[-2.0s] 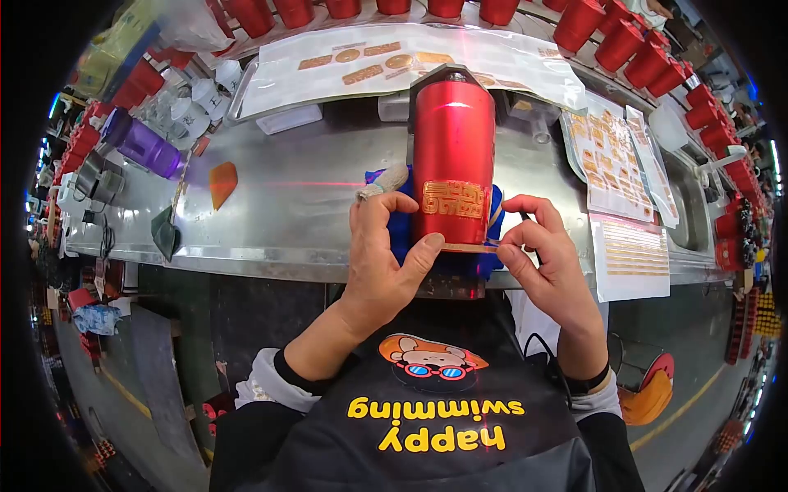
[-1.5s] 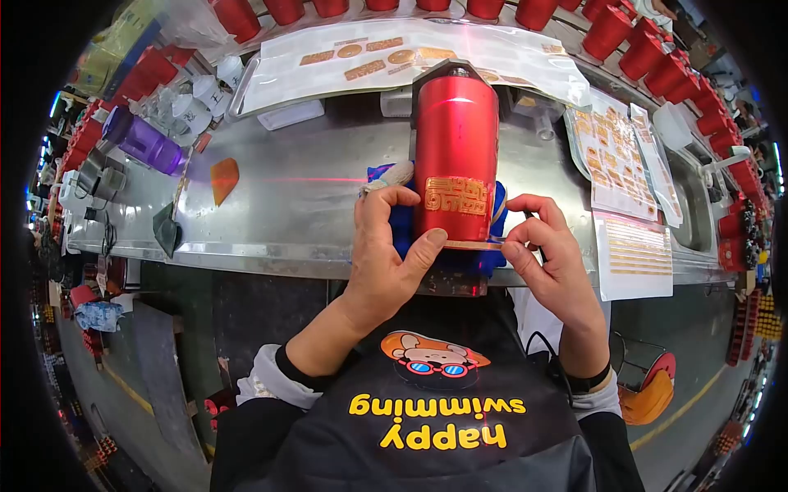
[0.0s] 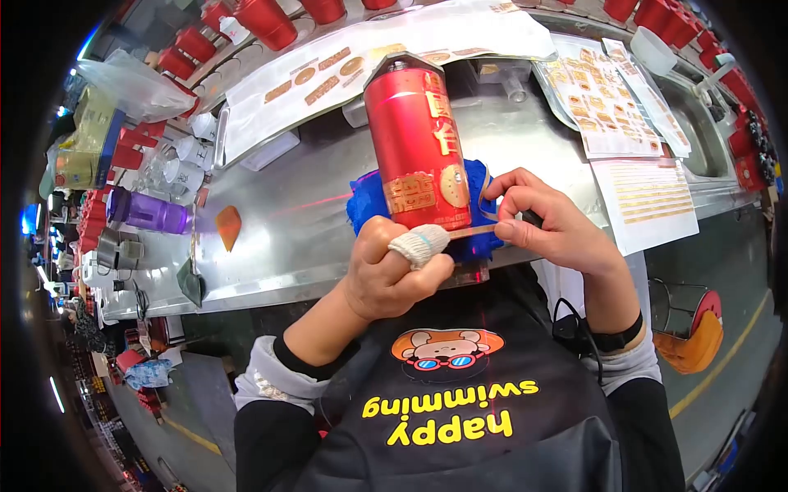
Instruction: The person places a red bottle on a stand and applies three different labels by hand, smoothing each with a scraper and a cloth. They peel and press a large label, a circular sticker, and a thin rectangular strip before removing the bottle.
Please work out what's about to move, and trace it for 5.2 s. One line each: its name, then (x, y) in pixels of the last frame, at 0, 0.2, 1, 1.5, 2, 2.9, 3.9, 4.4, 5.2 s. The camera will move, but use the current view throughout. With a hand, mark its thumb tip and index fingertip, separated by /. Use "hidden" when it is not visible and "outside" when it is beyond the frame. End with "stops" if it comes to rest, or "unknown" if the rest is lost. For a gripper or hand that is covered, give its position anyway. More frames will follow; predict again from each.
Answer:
thin gold label strip: (469, 231) (471, 231) (476, 229) (476, 229) (472, 230) (471, 231) (468, 235) (486, 228) (474, 230)
dark green scraper: (532, 219) (537, 218) (532, 214) (532, 210) (532, 210) (528, 213) (553, 219) (541, 215) (527, 215)
left hand: (432, 264)/(446, 261) (434, 265)/(448, 259) (439, 265)/(454, 257) (439, 269)/(456, 259) (432, 253)/(448, 259) (436, 260)/(451, 255) (420, 250)/(414, 257) (450, 266)/(464, 265) (437, 267)/(454, 260)
right hand: (497, 233)/(513, 230) (503, 233)/(518, 231) (498, 226)/(515, 230) (499, 220)/(514, 228) (498, 224)/(514, 229) (494, 225)/(508, 229) (517, 236)/(529, 237) (508, 225)/(520, 229) (491, 228)/(500, 226)

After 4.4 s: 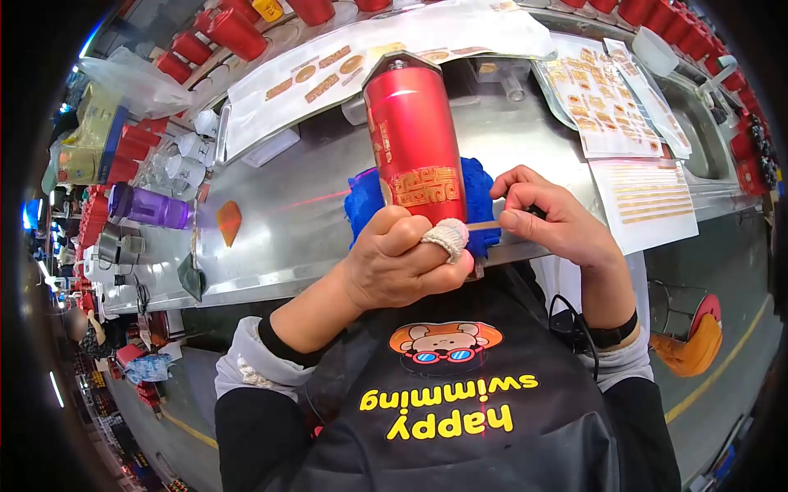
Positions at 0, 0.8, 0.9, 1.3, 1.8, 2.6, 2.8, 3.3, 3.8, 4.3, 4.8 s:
thin gold label strip: (480, 225) (468, 227) (465, 228) (468, 227) (468, 227) (464, 228) (462, 228) (436, 234) (432, 234) (451, 230) (448, 233)
dark green scraper: (536, 213) (521, 213) (520, 212) (515, 214) (512, 214) (508, 216) (509, 217) (509, 218) (516, 210) (523, 202) (500, 250)
left hand: (444, 263)/(457, 261) (431, 263)/(447, 256) (430, 262)/(445, 255) (437, 262)/(450, 254) (444, 263)/(460, 252) (444, 266)/(456, 257) (437, 257)/(452, 256) (426, 237)/(391, 191) (411, 241)/(372, 190) (443, 225)/(379, 163) (442, 221)/(379, 161)
right hand: (502, 222)/(515, 227) (485, 226)/(494, 224) (483, 225)/(496, 225) (478, 227)/(494, 225) (475, 225)/(490, 224) (473, 228)/(487, 224) (474, 228)/(487, 224) (473, 230)/(486, 227) (463, 242)/(478, 225) (501, 214)/(494, 190) (497, 234)/(475, 211)

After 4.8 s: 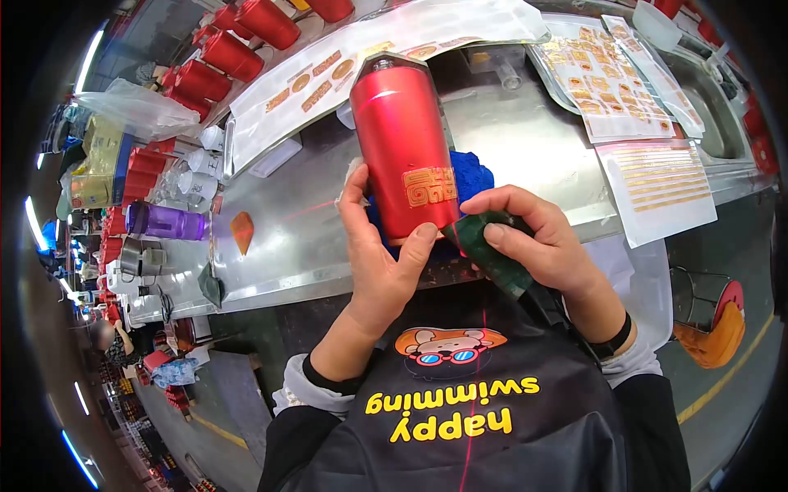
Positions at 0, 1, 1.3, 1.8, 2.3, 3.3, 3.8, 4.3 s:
thin gold label strip: (440, 235) (405, 241) (404, 241) (437, 235) (405, 241) (404, 240) (436, 235) (436, 235)

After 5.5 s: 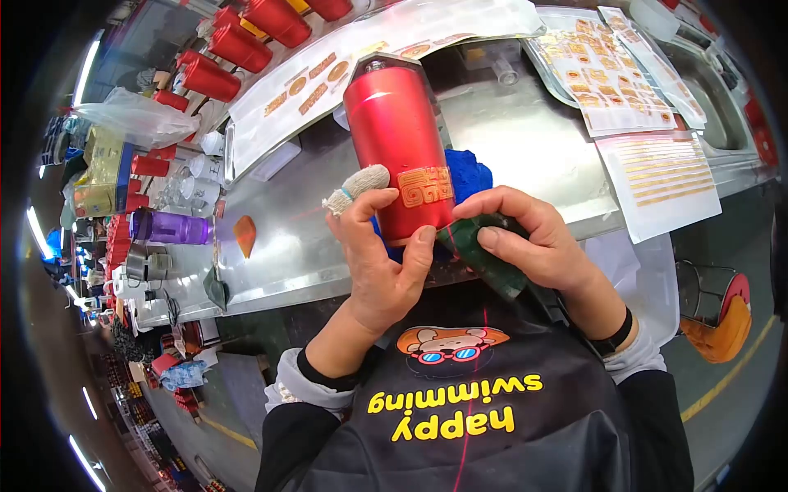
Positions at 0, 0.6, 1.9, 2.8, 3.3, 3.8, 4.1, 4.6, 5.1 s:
thin gold label strip: (401, 242) (429, 235) (440, 233) (440, 234) (449, 229) (429, 236) (412, 240) stops
dark green scraper: (485, 252) (494, 245) (496, 240) (499, 238) (499, 238) (496, 238) (485, 243) (486, 248) (480, 258)
left hand: (425, 231)/(387, 193) (402, 242)/(392, 233) (399, 241)/(423, 231) (413, 234)/(431, 223) (428, 236)/(433, 229) (423, 236)/(399, 169) (403, 246)/(365, 179) (394, 244)/(371, 173) (386, 239)/(366, 177)
right hand: (484, 236)/(458, 215) (491, 227)/(469, 206) (489, 231)/(485, 209) (492, 231)/(488, 210) (492, 231)/(488, 210) (489, 230)/(486, 208) (482, 235)/(478, 214) (479, 240)/(476, 218) (472, 250)/(470, 218)

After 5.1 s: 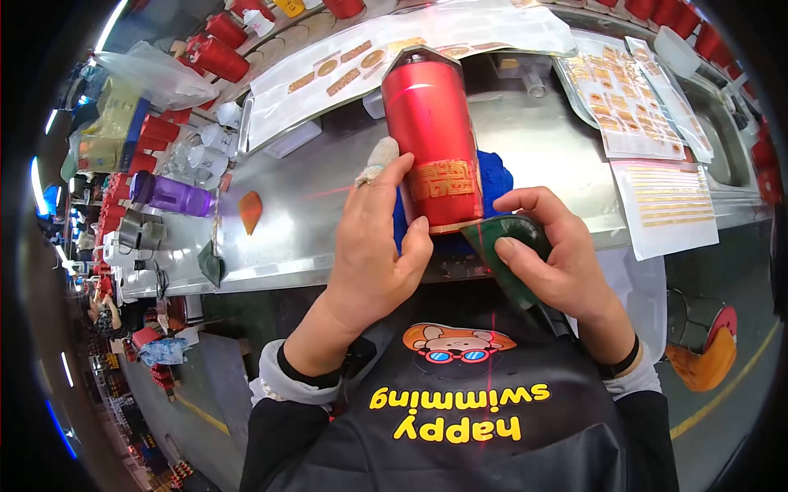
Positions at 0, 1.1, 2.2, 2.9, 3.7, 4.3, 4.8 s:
thin gold label strip: (447, 228) (413, 231) (429, 231) (447, 228) stops
dark green scraper: (507, 253) (478, 259) (490, 257) stops
left hand: (415, 225)/(407, 160) (424, 223)/(398, 158) (404, 234)/(388, 198) (419, 227)/(397, 198) (426, 227)/(402, 188) stops
right hand: (501, 244)/(501, 214) (475, 249)/(476, 217) (484, 244)/(486, 218) stops

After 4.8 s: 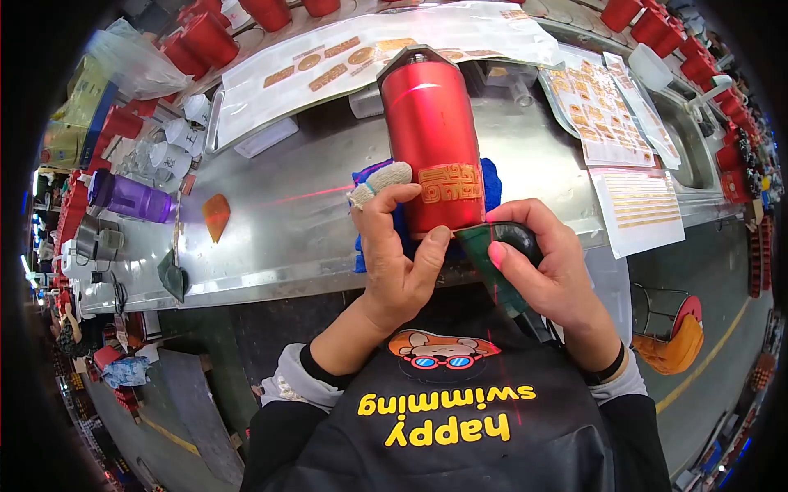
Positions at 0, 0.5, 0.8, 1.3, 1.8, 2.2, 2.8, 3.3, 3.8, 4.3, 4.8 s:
thin gold label strip: (454, 231) (454, 231) (450, 234) (471, 229) (444, 232) (448, 232) (445, 234) (449, 233) (436, 236) (447, 234) (453, 233)
dark green scraper: (497, 260) (498, 260) (507, 255) (524, 236) (459, 252) (469, 253) (472, 252) (478, 252) (467, 221) (487, 188) (501, 197)
left hand: (434, 230)/(407, 189) (437, 230)/(407, 186) (430, 264)/(424, 254) (431, 263)/(446, 257) (433, 230)/(428, 171) (448, 230)/(416, 164) (454, 231)/(414, 153) (458, 234)/(404, 152) (457, 235)/(405, 152) (464, 232)/(414, 152) (462, 233)/(402, 151)
right hand: (493, 250)/(492, 223) (495, 249)/(492, 222) (503, 243)/(500, 218) (517, 241)/(517, 216) (487, 265)/(473, 255) (490, 260)/(483, 253) (496, 262)/(491, 255) (505, 259)/(499, 249) (495, 230)/(493, 226) (474, 182)/(483, 165) (503, 174)/(499, 176)

